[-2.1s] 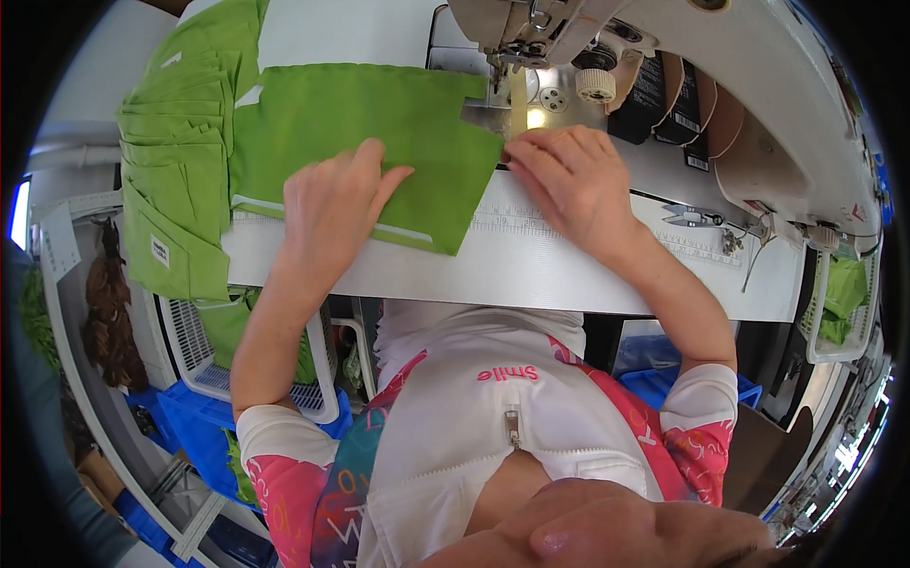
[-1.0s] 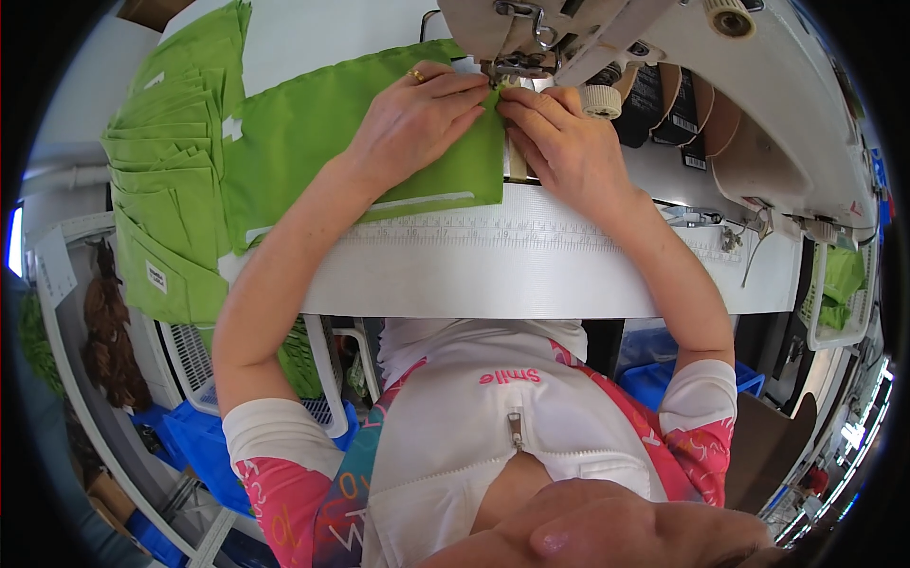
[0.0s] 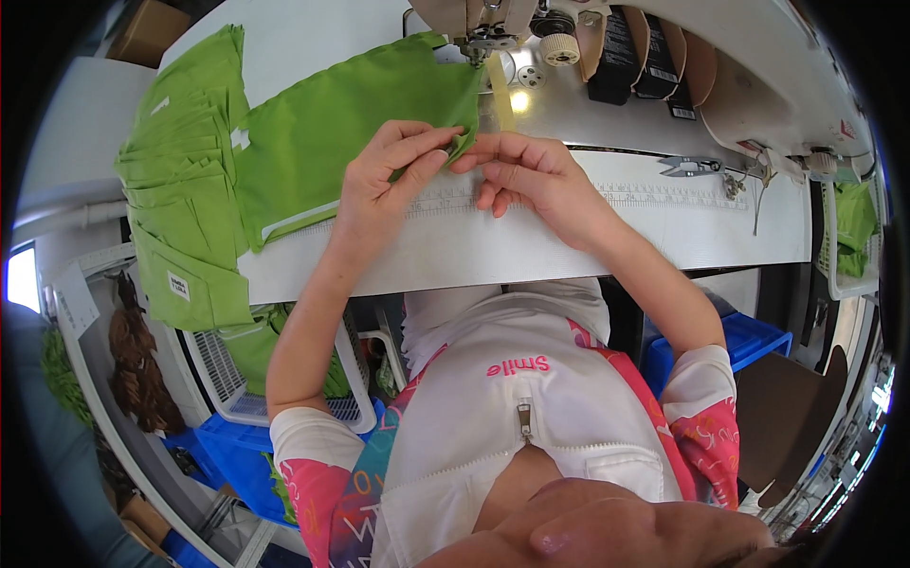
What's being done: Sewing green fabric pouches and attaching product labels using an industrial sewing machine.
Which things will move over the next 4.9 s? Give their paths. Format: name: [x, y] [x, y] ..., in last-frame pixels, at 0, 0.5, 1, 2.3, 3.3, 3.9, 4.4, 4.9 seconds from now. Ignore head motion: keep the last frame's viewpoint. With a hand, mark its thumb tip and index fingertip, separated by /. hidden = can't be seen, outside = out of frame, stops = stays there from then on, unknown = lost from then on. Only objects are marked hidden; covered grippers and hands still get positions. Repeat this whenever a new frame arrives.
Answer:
green fabric pouch: [355, 131] [354, 134] [350, 133] [357, 138] [360, 141] [363, 121] [347, 87] [344, 84]
left hand: [438, 155]/[449, 132] [441, 150]/[443, 138] [424, 135]/[428, 125] [461, 176]/[484, 166] [453, 181]/[476, 173] [453, 158]/[477, 142] [461, 96]/[469, 83] [456, 98]/[467, 82]
right hand: [483, 169]/[455, 155] [459, 165]/[458, 161] [441, 153]/[443, 137] [502, 153]/[481, 171] [508, 174]/[499, 189] [519, 120]/[494, 95] [516, 100]/[498, 75] [521, 100]/[492, 82]

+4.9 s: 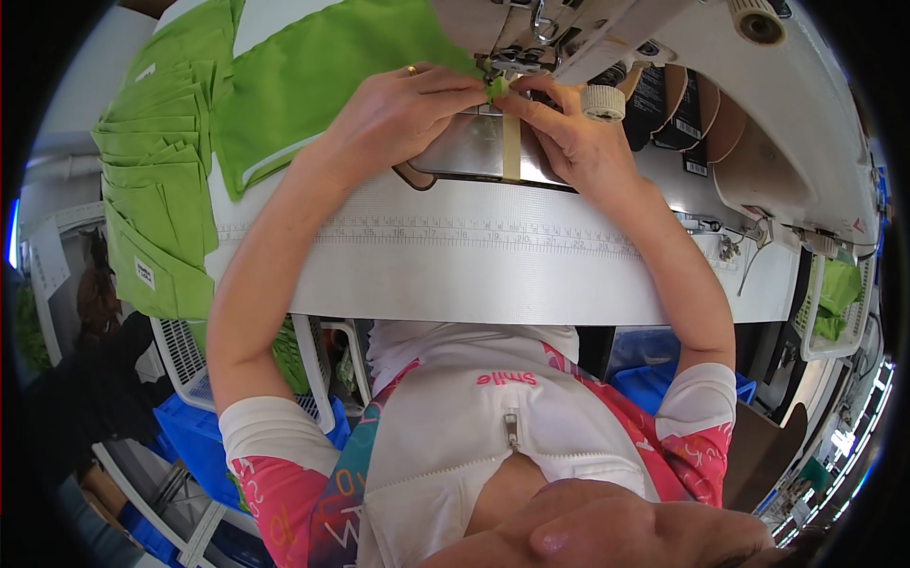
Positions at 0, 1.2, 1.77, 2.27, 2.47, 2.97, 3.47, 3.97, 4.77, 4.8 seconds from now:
green fabric pouch: [338, 80] [297, 86] [259, 78] [333, 229] [330, 238] [332, 232] [317, 227] [351, 228] [351, 238] [351, 237]
left hand: [459, 113]/[475, 98] [431, 93]/[455, 88] [363, 62]/[350, 25] [401, 266]/[384, 189] [399, 272]/[382, 205] [412, 273]/[418, 245] [420, 281]/[421, 266] [438, 249]/[450, 231] [468, 268]/[465, 242] [468, 268]/[464, 244]
right hand: [530, 126]/[503, 102] [513, 112]/[502, 90] [504, 112]/[512, 106] [692, 510]/[687, 484] outside/[670, 556] outside/[637, 550] [561, 428]/[564, 403] [496, 235]/[490, 220] [501, 228]/[491, 233] [501, 230]/[492, 235]

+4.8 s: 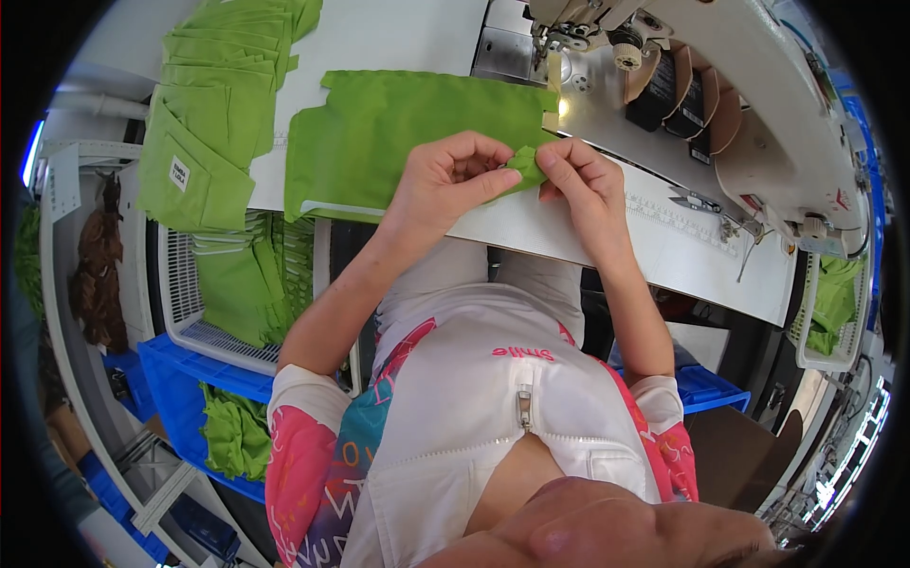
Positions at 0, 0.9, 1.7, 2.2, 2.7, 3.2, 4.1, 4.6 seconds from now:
green fabric pouch: [415, 139] [403, 118] [419, 49] [420, 39] [419, 36] [419, 33] [411, 20] [412, 15]
left hand: [513, 178]/[511, 162] [490, 188]/[511, 175] [514, 91]/[531, 83] [517, 82]/[529, 73] [513, 82]/[531, 71] [513, 80]/[529, 72] [510, 57]/[530, 54] [506, 59]/[527, 57]
right hand: [544, 152]/[533, 162] [566, 137]/[544, 103] [576, 110]/[548, 81] [567, 102]/[547, 77] [570, 101]/[551, 73] [570, 100]/[552, 75] [570, 86]/[555, 61] [570, 83]/[551, 56]

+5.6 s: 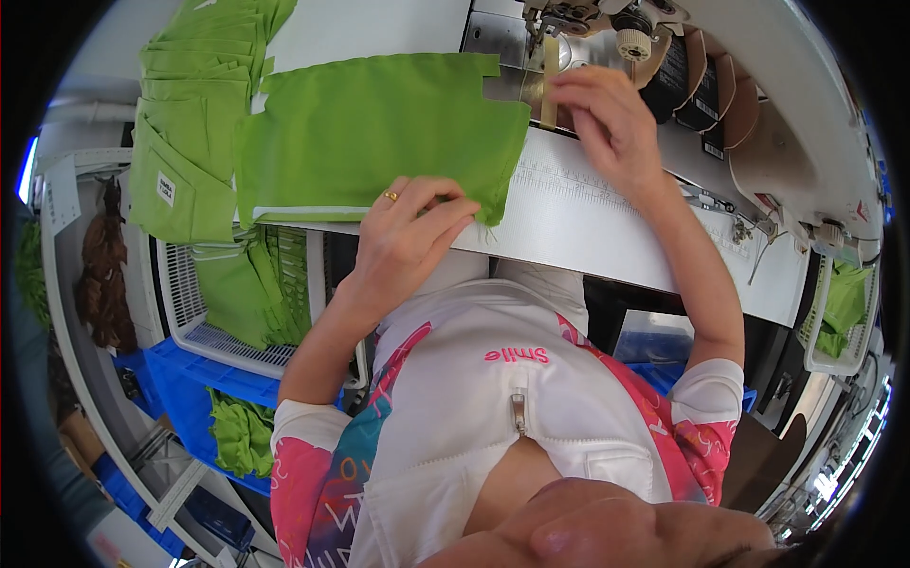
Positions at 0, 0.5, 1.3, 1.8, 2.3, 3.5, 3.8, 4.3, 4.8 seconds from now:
green fabric pouch: [381, 139] [405, 154] [407, 152] stops
metal thread snips on a chain: [707, 200] [707, 200] [705, 200] [570, 214] [559, 201] [553, 197] [551, 197] [551, 196] [583, 212]
left hand: [458, 219]/[467, 201] [490, 192]/[499, 179] [516, 190]/[518, 176] [508, 186]/[515, 166] [508, 181]/[512, 164] [505, 189]/[510, 162] [507, 189]/[512, 162] [505, 187]/[510, 164] [519, 201]/[533, 169]
right hand: [564, 109]/[557, 91] [544, 185]/[535, 180] [709, 209]/[711, 186] [555, 232]/[561, 179] [540, 215]/[553, 157] [531, 209]/[550, 165] [532, 211]/[547, 167] [530, 210]/[543, 164] [536, 205]/[548, 190]

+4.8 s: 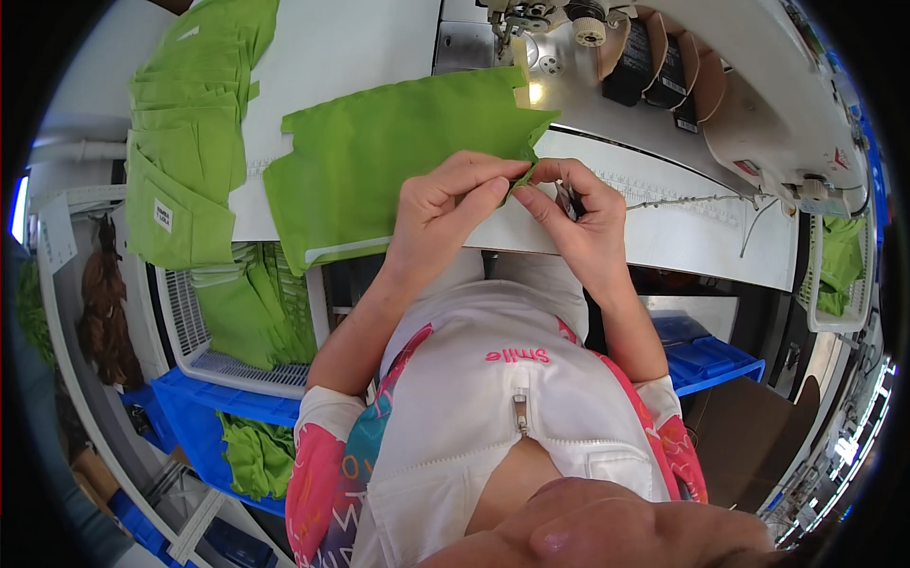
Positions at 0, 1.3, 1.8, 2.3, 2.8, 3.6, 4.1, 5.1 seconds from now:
green fabric pouch: [398, 159] [396, 154] [367, 175] [480, 247] [496, 248] [368, 241] [473, 236] [494, 225]
metal thread snips on a chain: [566, 196] [645, 150] stops
left hand: [503, 193]/[513, 161] [486, 189]/[494, 175] [472, 172]/[473, 144] [448, 186]/[460, 173] [462, 195]/[472, 176] [388, 91]/[412, 78] [457, 173]/[464, 142] [460, 159]/[468, 151]
right hand: [520, 196]/[530, 181] [513, 191]/[524, 176] [489, 176]/[481, 135] [531, 186]/[520, 185] [554, 200]/[542, 181] [492, 169]/[501, 113] [507, 158]/[508, 149] [546, 200]/[543, 196]

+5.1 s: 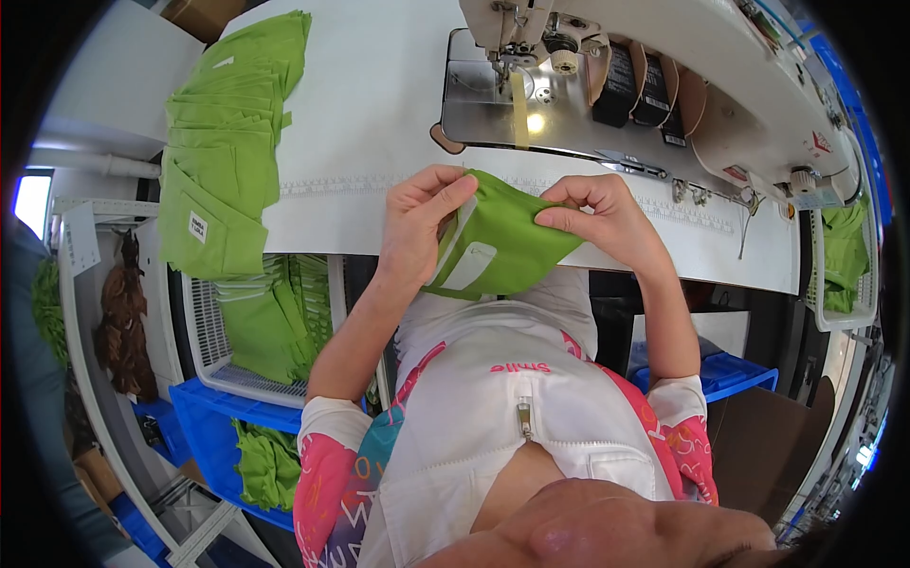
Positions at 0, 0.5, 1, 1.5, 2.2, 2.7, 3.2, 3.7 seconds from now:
green fabric pouch: [498, 239] [523, 238] [534, 239] [536, 240] [537, 245] [540, 246] [541, 255] [557, 258]
left hand: [466, 182]/[474, 175] [475, 179]/[491, 175] [481, 183]/[498, 177] [491, 211]/[490, 189] [496, 229]/[494, 214] [500, 238]/[494, 222] [509, 247]/[519, 236] [527, 239]/[535, 231]
right hand: [543, 215]/[541, 213] [576, 207]/[571, 211] [588, 205]/[584, 210] [592, 204]/[587, 206] [594, 214]/[589, 213] [598, 220]/[591, 215] [594, 223]/[587, 217] [606, 237]/[606, 220]

